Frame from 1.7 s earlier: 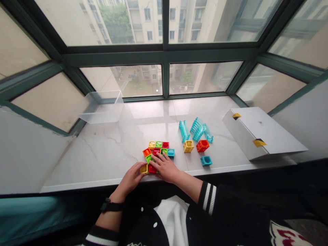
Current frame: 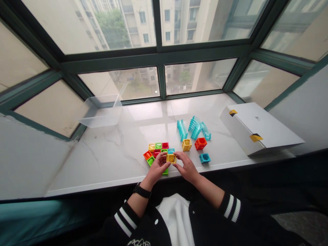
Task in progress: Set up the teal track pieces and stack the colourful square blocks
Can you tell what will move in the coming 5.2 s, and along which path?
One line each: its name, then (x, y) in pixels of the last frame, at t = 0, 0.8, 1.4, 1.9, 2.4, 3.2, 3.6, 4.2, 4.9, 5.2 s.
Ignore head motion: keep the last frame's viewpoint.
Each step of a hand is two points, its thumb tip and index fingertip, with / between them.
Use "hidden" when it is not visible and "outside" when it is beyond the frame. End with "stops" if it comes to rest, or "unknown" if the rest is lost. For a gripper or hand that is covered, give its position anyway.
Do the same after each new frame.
yellow square block: (171, 159) (181, 157) (191, 150) (192, 141) (189, 140) stops
left hand: (170, 162)/(168, 154) (179, 164)/(177, 152) (189, 156)/(188, 147) (188, 147)/(185, 138) (188, 147)/(186, 141) stops
right hand: (174, 163)/(173, 154) (185, 160)/(184, 150) (195, 155)/(194, 144) (196, 143)/(194, 134) (193, 142)/(190, 133) (193, 143)/(189, 135) stops

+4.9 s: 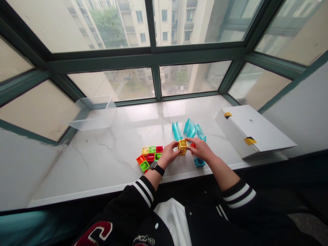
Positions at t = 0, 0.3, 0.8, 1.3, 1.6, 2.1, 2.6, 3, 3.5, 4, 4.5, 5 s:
green square block: hidden hidden (157, 175) (157, 175) (157, 175) (157, 175) (158, 175) (166, 174) (172, 167) (173, 163) (175, 165) (183, 185)
left hand: (182, 151)/(181, 144) (181, 151)/(181, 143) (148, 157)/(150, 152) (149, 158)/(152, 152) (159, 160)/(160, 152) (158, 160)/(160, 156) (159, 160)/(159, 160) (159, 160)/(159, 161) (155, 159)/(156, 152) (171, 170)/(169, 161) (171, 172)/(171, 161) (176, 169)/(180, 161)
right hand: (187, 147)/(184, 139) (188, 147)/(184, 139) (187, 147)/(184, 139) (185, 150)/(181, 142) (167, 167)/(162, 156) (162, 176)/(159, 173) (162, 180)/(160, 178) (172, 175)/(170, 175) (174, 169)/(175, 168) (176, 165)/(178, 165) (179, 169)/(176, 158) (179, 165)/(176, 166)

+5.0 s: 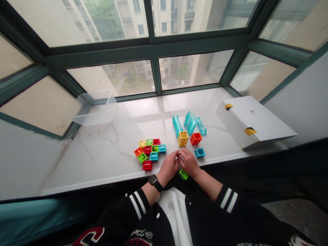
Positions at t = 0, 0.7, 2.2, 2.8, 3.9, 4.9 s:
green square block: (142, 157) (142, 157) (145, 159) (147, 160) (145, 165) (163, 157)
left hand: (177, 161)/(180, 153) (175, 160)/(179, 153) (144, 165)/(145, 162) (147, 163)/(146, 165) (142, 168)/(142, 169) (160, 159)/(156, 161)
right hand: (179, 157)/(177, 158) (177, 158)/(175, 159) (162, 162)/(160, 155) (153, 170)/(152, 153) (154, 170)/(152, 153) (164, 164)/(164, 152)

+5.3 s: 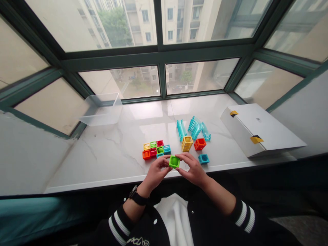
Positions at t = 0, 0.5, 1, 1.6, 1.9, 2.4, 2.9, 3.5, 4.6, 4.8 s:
green square block: (174, 162) (179, 163) (190, 159) (188, 160) (188, 159) (189, 160) (188, 160) hidden (189, 159) (189, 159)
red square block: (155, 168) (155, 168) (155, 168) (155, 168) (155, 168) (155, 168) (155, 168) (155, 168) (160, 173) (164, 168)
left hand: (172, 167)/(169, 166) (175, 167)/(175, 168) (181, 165)/(183, 160) (181, 168)/(185, 162) (181, 169)/(186, 162) (182, 168)/(187, 159) (184, 169)/(188, 161) (161, 153)/(159, 146) stops
right hand: (178, 168)/(175, 156) (182, 168)/(178, 156) (194, 162)/(190, 155) (192, 162)/(187, 155) (191, 162)/(187, 155) (191, 162)/(187, 155) (191, 162)/(187, 154) (179, 164)/(173, 162) (167, 176)/(164, 175) (169, 172)/(169, 170)

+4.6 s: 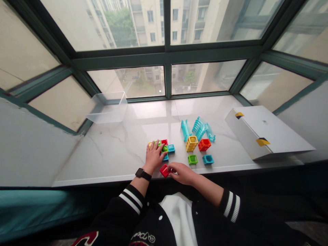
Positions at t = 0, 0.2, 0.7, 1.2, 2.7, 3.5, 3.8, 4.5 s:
red square block: (165, 171) (170, 167) (177, 161) (179, 160) (211, 152) (219, 152) stops
left hand: (165, 152)/(164, 144) (164, 152)/(164, 144) (160, 154)/(162, 146) (165, 156)/(166, 151) (164, 154)/(164, 152) (158, 159)/(158, 153) (158, 160)/(158, 153) (155, 159)/(155, 154)
right hand: (171, 175)/(168, 174) (174, 170)/(174, 169) (179, 166)/(183, 163) (182, 162)/(184, 161) (209, 159)/(212, 144) (215, 153)/(218, 145) (215, 154)/(218, 146) (225, 151)/(227, 144)

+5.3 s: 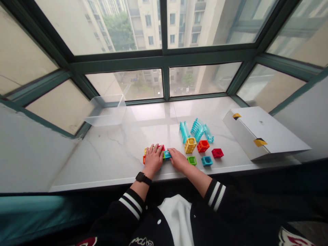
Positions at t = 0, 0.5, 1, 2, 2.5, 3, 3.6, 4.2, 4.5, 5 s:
blue square block: (167, 155) (170, 157) (178, 163) (173, 165) (176, 163) (182, 160) (194, 159) (216, 157) (213, 158) (210, 158)
left hand: (162, 153)/(163, 146) (161, 153)/(163, 146) (163, 155)/(163, 147) (170, 166)/(169, 158) (173, 165)/(170, 157) (180, 164)/(177, 156) (193, 165)/(189, 153) (205, 167)/(204, 157) (206, 165)/(205, 157) (207, 163)/(207, 158)
right hand: (171, 158)/(166, 149) (172, 163)/(169, 155) (181, 169)/(182, 160) (178, 171)/(176, 159) (178, 171)/(178, 156) (183, 167)/(183, 154) (194, 164)/(196, 151) (212, 162)/(218, 151) (210, 162)/(216, 151) (207, 162)/(211, 152)

